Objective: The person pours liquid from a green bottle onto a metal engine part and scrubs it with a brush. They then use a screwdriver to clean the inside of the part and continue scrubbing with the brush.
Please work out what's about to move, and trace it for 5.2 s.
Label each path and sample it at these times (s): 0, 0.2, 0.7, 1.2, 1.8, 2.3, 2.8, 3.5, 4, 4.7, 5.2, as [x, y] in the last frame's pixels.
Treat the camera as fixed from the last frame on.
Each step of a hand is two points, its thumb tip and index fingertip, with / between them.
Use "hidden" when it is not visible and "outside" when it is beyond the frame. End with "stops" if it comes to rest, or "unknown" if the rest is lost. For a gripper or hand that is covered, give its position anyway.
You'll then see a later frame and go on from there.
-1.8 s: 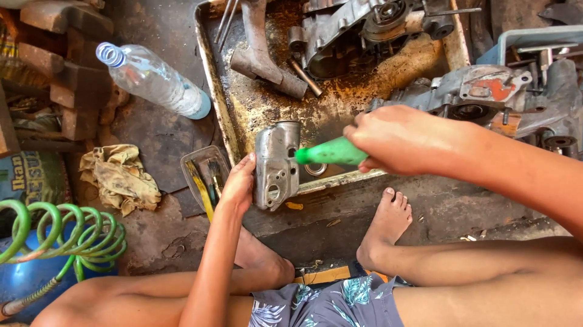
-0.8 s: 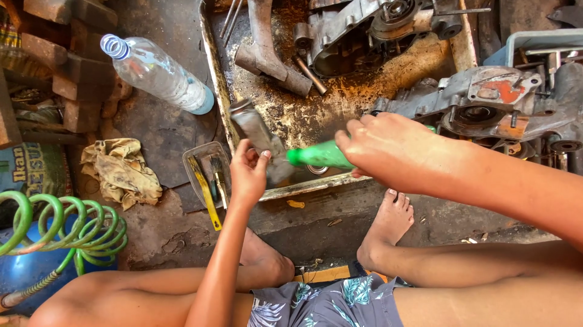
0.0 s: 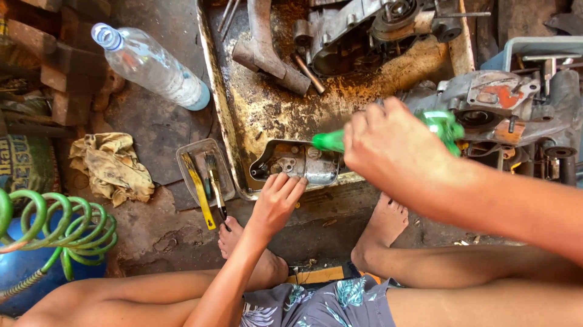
green plastic bottle: [387, 135] [383, 154] [381, 144] [382, 144] [354, 127] [340, 147] [268, 119] [199, 124] [194, 121] stops
small silver metal engine housing: [294, 163] [292, 163] [280, 158] [269, 158] [263, 158] [261, 155] [252, 160] [243, 140] [218, 146] [249, 171] [248, 173]
left hand: [300, 191]/[304, 177] [297, 191]/[302, 177] [282, 182]/[289, 169] [277, 181]/[281, 165] [247, 158]/[251, 155] [238, 155]/[245, 148] [270, 156]/[258, 153] [250, 153]/[251, 155] [241, 154]/[253, 152] [241, 168]/[241, 167] [213, 185]/[210, 188]
right hand: [377, 141]/[373, 129] [364, 158]/[365, 152] [373, 152]/[366, 136] [372, 149]/[370, 137] [372, 149]/[364, 108] [358, 165]/[353, 125] [276, 148]/[261, 103] [191, 140]/[195, 108] [216, 157]/[214, 142] [257, 200]/[268, 178] [251, 195]/[257, 178]

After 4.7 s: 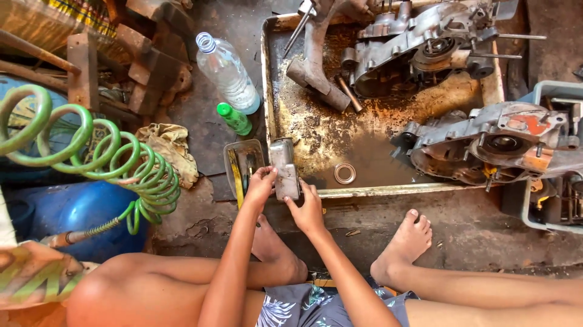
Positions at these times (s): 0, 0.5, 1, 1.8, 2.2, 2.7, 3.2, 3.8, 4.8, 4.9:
small silver metal engine housing: [285, 170] [284, 172] [284, 172] [303, 152] [331, 136] [348, 147] [343, 134] [338, 138] [315, 130] [312, 128]
black-handled paintbrush: [252, 166] [250, 185] [247, 185] [407, 148] [531, 95] [479, 105] [433, 81] [434, 55] [383, 88] [388, 75]
left hand: [274, 169]/[272, 169] [245, 182]/[242, 184] [220, 173]/[220, 176] [289, 152]/[292, 159] [303, 129]/[310, 136] [324, 133]/[325, 136] [335, 137]/[337, 146] [330, 140]/[335, 140] [299, 134]/[305, 128] [295, 134]/[302, 127]
right hand: [287, 200]/[299, 181] [281, 194]/[289, 179] [254, 200]/[254, 194] [429, 145]/[423, 140] [472, 102]/[461, 100] [444, 130]/[431, 134] [416, 121]/[407, 122] [382, 115]/[378, 112] [360, 134]/[349, 128] [370, 118]/[366, 108]

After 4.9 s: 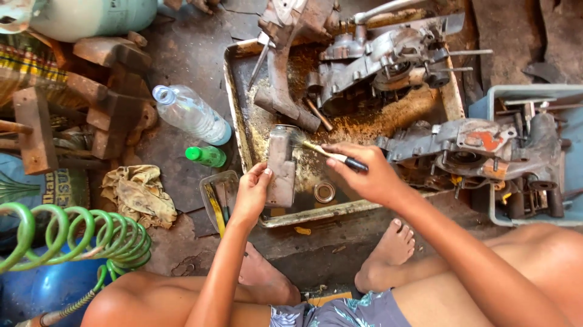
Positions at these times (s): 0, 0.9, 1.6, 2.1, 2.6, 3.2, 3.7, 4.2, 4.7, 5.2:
small silver metal engine housing: [281, 167] [286, 171] [290, 176] [285, 177] [287, 175] [292, 178] [288, 180] [284, 174] stops
black-handled paintbrush: [330, 153] [317, 196] [326, 164] [325, 167] [324, 168] [328, 173] [340, 160] [323, 189] [327, 181] [330, 180]
left hand: [267, 173]/[273, 164] [269, 172]/[278, 167] [276, 174]/[287, 171] [272, 174]/[283, 171] [271, 174]/[280, 172] [275, 176]/[283, 174] [272, 175]/[280, 178] [262, 171]/[270, 171] [260, 170]/[265, 170] [259, 170]/[265, 167]
right hand: [331, 164]/[327, 153] [322, 204]/[309, 199] [319, 171]/[314, 159] [323, 174]/[316, 167] [323, 177]/[317, 167] [321, 183]/[316, 174] [340, 168]/[332, 163] [323, 198]/[314, 192] [325, 191]/[319, 181] [331, 188]/[322, 184]

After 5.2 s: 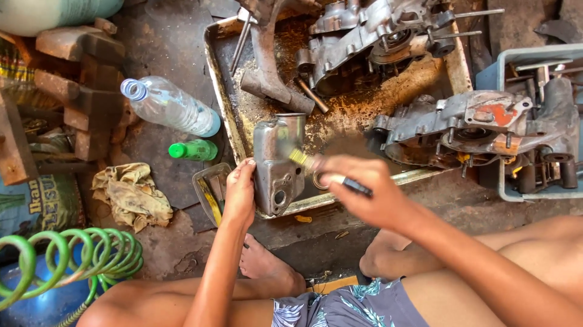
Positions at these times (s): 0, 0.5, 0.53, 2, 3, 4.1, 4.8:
small silver metal engine housing: [278, 164] [284, 166] [284, 166] [272, 162] [262, 159] [261, 155] [265, 156]
black-handled paintbrush: [326, 173] [335, 166] [334, 160] [338, 167] [331, 182] [331, 163] [318, 190]
left hand: [251, 163]/[258, 161] [258, 162]/[265, 160] [258, 163]/[264, 160] [242, 160]/[250, 161] [235, 162]/[246, 160] stops
right hand: [327, 180]/[318, 177] [333, 173]/[324, 170] [336, 166]/[328, 163] [345, 176]/[337, 173] [330, 191]/[324, 186] [332, 173]/[324, 169] [316, 197]/[308, 197]

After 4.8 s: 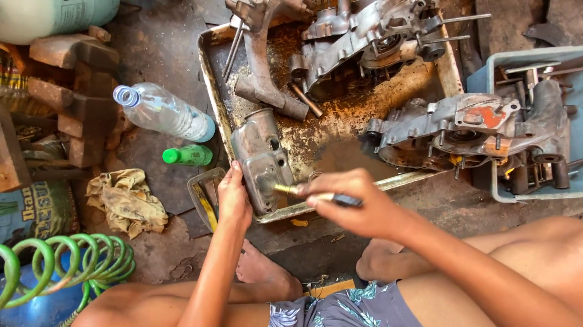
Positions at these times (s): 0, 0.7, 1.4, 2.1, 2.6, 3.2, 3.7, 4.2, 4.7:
small silver metal engine housing: [262, 161] [260, 158] [258, 158] [253, 162] [249, 168] [248, 170] [249, 169] [251, 171] [260, 182]
black-handled paintbrush: [314, 194] [316, 196] [311, 211] [301, 236] [311, 215] [322, 198] [329, 180] [319, 204] [301, 213]
left hand: [233, 164]/[242, 161] [232, 161]/[240, 160] [232, 161]/[240, 161] [226, 170]/[241, 168] [223, 171]/[232, 169] [223, 173]/[230, 173] [225, 177]/[232, 178] [225, 170]/[234, 172] [242, 173]/[251, 179]
right hand: [312, 202]/[304, 201] [316, 204]/[305, 200] [310, 219]/[302, 212] [306, 249]/[297, 237] [304, 230]/[299, 215] [315, 201]/[311, 200] [328, 179]/[324, 183] [315, 213]/[310, 206] [347, 236]/[315, 226]

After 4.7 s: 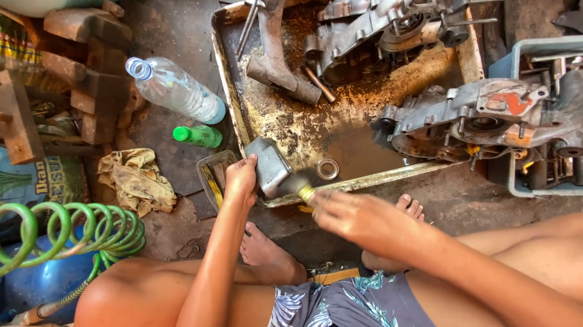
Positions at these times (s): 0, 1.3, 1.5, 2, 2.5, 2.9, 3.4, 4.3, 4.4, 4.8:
small silver metal engine housing: [269, 166] [279, 186] [280, 185] [277, 179] [277, 174] [275, 171] [277, 168] [274, 164] [279, 158] [290, 145]
black-handled paintbrush: [312, 196] [312, 228] [316, 223] [312, 220] [310, 227] [314, 216] [317, 212] [340, 196] [348, 189] [381, 143]
left hand: [251, 157]/[261, 163] [269, 170]/[268, 183] [268, 170]/[266, 182] [264, 163]/[263, 175] [263, 159]/[266, 173] [261, 157]/[263, 169] [264, 154]/[264, 169] [259, 153]/[262, 167] [265, 150]/[268, 163] [279, 153]/[280, 159]
right hand: [357, 222]/[325, 210] [328, 250]/[318, 240] [329, 246]/[326, 239] [330, 239]/[317, 231] [320, 246]/[310, 229] [329, 241]/[319, 228] [323, 230]/[315, 218] [345, 214]/[340, 204] [346, 199]/[345, 188] [385, 145]/[381, 138]

